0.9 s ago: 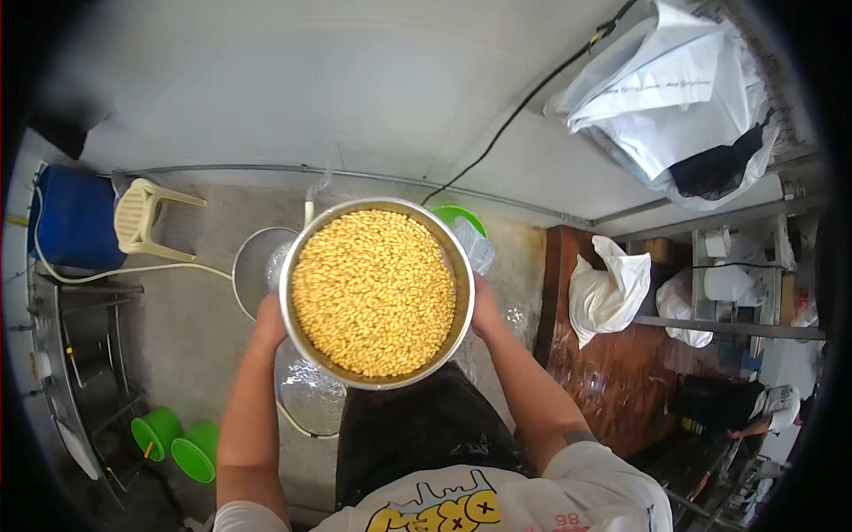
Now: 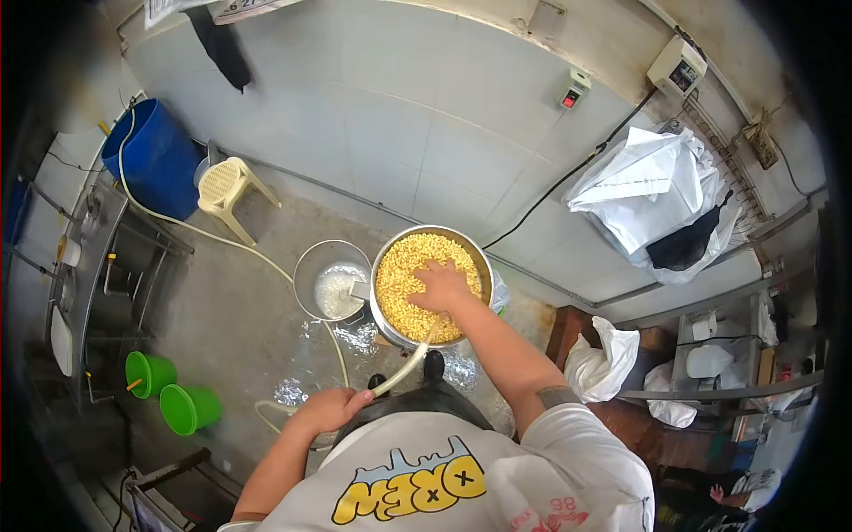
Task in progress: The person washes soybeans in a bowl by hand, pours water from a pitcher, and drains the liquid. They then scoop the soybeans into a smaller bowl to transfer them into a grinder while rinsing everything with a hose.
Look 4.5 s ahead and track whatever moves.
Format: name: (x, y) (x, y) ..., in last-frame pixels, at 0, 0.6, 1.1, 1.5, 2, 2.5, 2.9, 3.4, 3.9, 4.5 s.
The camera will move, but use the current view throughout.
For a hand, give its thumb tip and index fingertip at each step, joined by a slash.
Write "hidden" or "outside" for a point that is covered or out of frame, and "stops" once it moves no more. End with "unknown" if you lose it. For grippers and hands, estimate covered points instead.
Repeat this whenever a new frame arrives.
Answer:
cream water hose: (397, 376) (388, 371) (394, 366) (415, 344) (400, 357) (396, 387) (422, 428) (444, 438) (485, 447) (480, 448)
left hand: (370, 391)/(357, 403) (366, 385)/(353, 400) (374, 379)/(360, 394) (406, 365)/(398, 367) (287, 399)/(279, 400) (268, 373)/(261, 368) (357, 433)/(347, 427) (400, 464)/(380, 463) (461, 478)/(438, 478) (443, 475)/(419, 472)
right hand: (411, 298)/(415, 273) (421, 293)/(425, 272) (441, 311)/(433, 307) (442, 282)/(454, 255) (545, 274)/(546, 262) (538, 372)/(537, 369) (506, 376)/(503, 373) (509, 385)/(504, 382) (543, 402)/(538, 399) (555, 399)/(553, 393)

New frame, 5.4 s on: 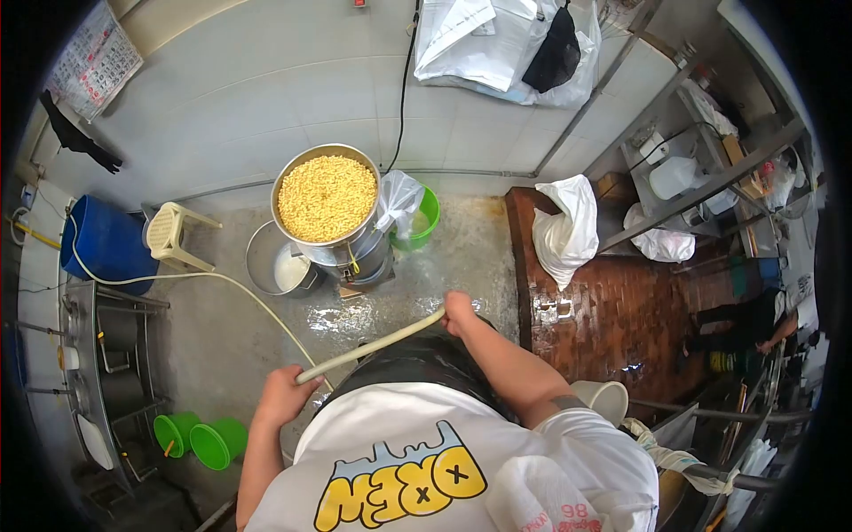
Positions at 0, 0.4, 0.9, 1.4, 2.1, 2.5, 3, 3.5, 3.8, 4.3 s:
cream water hose: (373, 347) (331, 352) (323, 302) (274, 293) (269, 284) (267, 254) (275, 252) (278, 272) (286, 271) (309, 238)
left hand: (319, 377)/(303, 383) (275, 392)/(260, 396) (313, 328)/(307, 314) (264, 320)/(262, 310) (254, 309)/(258, 298) (252, 282)/(253, 274) (258, 280)/(260, 271) (267, 296)/(268, 301) (277, 289)/(277, 294) (300, 250)/(298, 256)
right hand: (444, 290)/(441, 289) (405, 263)/(403, 266) (332, 255)/(341, 248) (349, 263)/(353, 262) (301, 233)/(297, 206) (296, 177)/(296, 160) (303, 199)/(305, 182) (315, 190)/(314, 192) (367, 246)/(370, 250) (442, 360)/(445, 357)

